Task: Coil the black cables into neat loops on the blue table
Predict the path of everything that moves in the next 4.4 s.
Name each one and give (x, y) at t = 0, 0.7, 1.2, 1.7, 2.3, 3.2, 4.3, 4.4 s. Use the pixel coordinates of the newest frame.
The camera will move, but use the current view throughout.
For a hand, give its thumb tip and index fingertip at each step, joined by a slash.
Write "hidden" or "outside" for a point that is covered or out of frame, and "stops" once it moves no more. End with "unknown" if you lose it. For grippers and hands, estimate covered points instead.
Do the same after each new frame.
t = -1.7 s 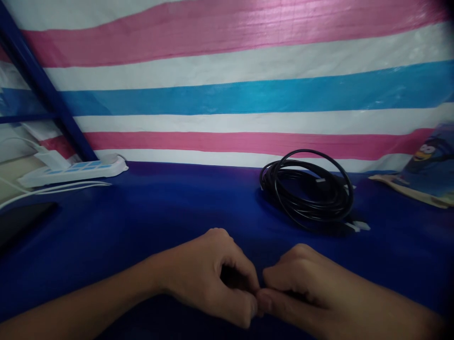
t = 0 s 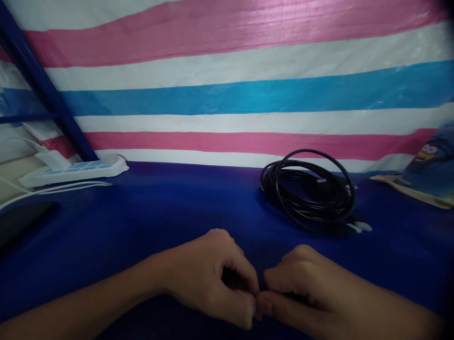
left hand: (249, 320)/(251, 325) (239, 326)/(228, 315) (245, 331)/(235, 323) (246, 325)/(245, 328) (247, 332)/(247, 328) (255, 270)/(257, 268) (248, 289)/(247, 289) (247, 291)/(247, 288)
right hand: (257, 302)/(284, 332) (260, 305)/outside (259, 307)/outside (257, 311)/outside (257, 307)/(289, 338) (256, 274)/(299, 307) (254, 289)/(299, 318) (254, 293)/(301, 318)

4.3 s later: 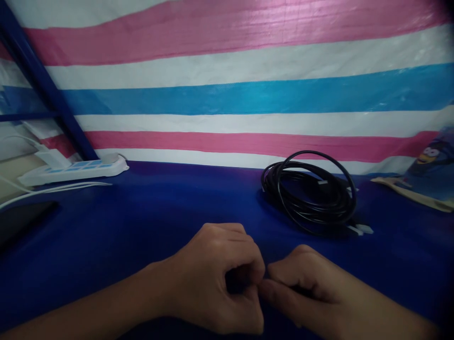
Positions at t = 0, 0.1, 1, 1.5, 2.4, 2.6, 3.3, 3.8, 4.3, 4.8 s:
black cable bundle: (309, 194) (309, 194) (309, 194) (309, 194) (309, 194) (309, 194) (292, 188) outside outside (341, 225)
thick black cable: hidden hidden hidden hidden hidden hidden hidden (176, 170) (164, 171) (203, 227)
thin black cable: hidden hidden hidden hidden hidden hidden hidden (181, 178) (178, 182) (203, 227)
left hand: (248, 292)/(248, 293) (248, 295)/(248, 292) (249, 324)/(251, 317) (248, 315)/(253, 314) (258, 286)/(256, 288) (256, 265)/(256, 269) (287, 116)/(308, 155) (182, 108)/(186, 138) (135, 111)/(153, 139) (244, 315)/(223, 262)
right hand: (256, 293)/(301, 322) (255, 296)/(303, 322) (261, 303)/(298, 338) (260, 303)/(303, 331) (273, 266)/(288, 266) (279, 217)/(293, 177) (282, 201)/(265, 184) outside outside (295, 270)/(276, 221)

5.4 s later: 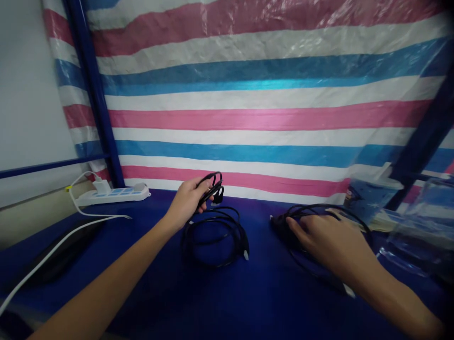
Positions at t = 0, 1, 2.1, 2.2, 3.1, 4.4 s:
thick black cable: (214, 231) (221, 249) (223, 220) (226, 216) (263, 218) (296, 183)
thin black cable: (214, 231) (221, 249) (223, 220) (226, 216) (225, 201) (217, 218)
left hand: (212, 183)/(212, 190) (206, 225)/(207, 223) (208, 198)/(222, 204) (201, 190)/(226, 201) (220, 192)/(223, 198) (230, 249)/(239, 212)
right hand: (289, 219)/(305, 237) (236, 238)/(235, 226) (216, 254)/(219, 233) (214, 253)/(222, 239) (269, 197)/(259, 203) (313, 179)/(305, 173)

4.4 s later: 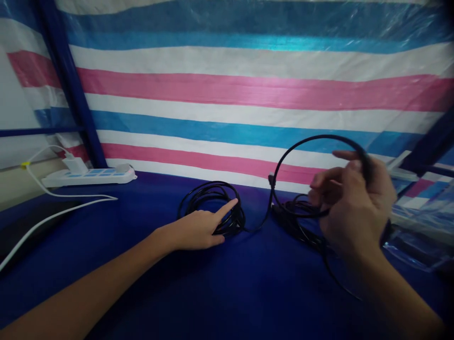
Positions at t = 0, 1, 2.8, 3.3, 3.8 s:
thick black cable: (319, 165) (268, 196) hidden (301, 205) (322, 202)
thin black cable: (211, 206) (217, 205) (195, 196) (224, 207) (227, 221)
left hand: (225, 241)/(237, 200) (231, 216)/(233, 209) (176, 178)/(177, 167) (213, 204)/(217, 200) (204, 234)/(214, 244)
right hand: (349, 160)/(336, 152) (253, 186)/(249, 191) unknown

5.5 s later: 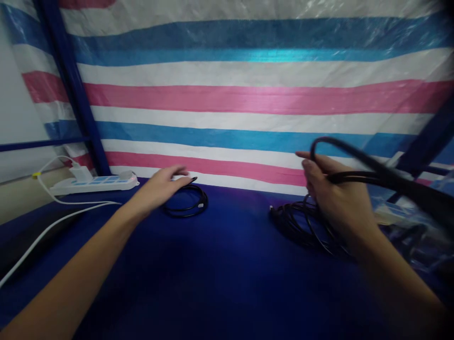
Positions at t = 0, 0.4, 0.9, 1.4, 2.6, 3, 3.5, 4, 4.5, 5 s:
thick black cable: hidden (271, 192) (259, 210) (273, 210) (229, 214) (226, 194) (188, 159) (189, 161) (245, 200) (243, 206)
left hand: (193, 183)/(191, 173) (210, 185)/(241, 193) (231, 172)/(235, 173) (253, 167)/(259, 181) (219, 188)/(217, 185) (216, 172)/(214, 172) (171, 145)/(168, 143) (169, 155)/(168, 155) (241, 198)/(240, 198) (212, 169)/(226, 202)

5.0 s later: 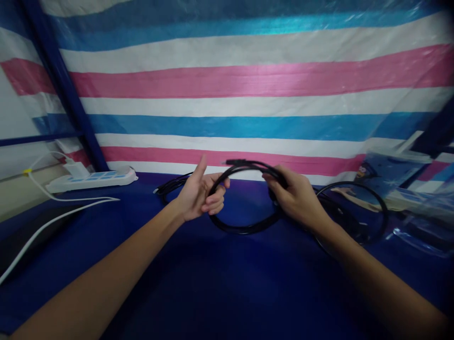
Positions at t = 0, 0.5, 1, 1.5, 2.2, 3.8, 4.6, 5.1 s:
thick black cable: (246, 195) (240, 202) (241, 199) (253, 215) (245, 205) (255, 217) (249, 192) (243, 194)
left hand: (210, 156)/(226, 192) (233, 177)/(236, 180) (217, 163)/(220, 173) (254, 196)/(254, 176) (244, 191)/(240, 189) (254, 183)/(266, 174) (235, 182)/(224, 200) (232, 181)/(225, 192)
right hand: (264, 176)/(264, 181) (258, 179)/(259, 186) (266, 177)/(262, 176) (261, 180)/(263, 181) (253, 188)/(258, 199) (262, 193)/(255, 193) (257, 181)/(259, 185) (254, 182)/(258, 176)

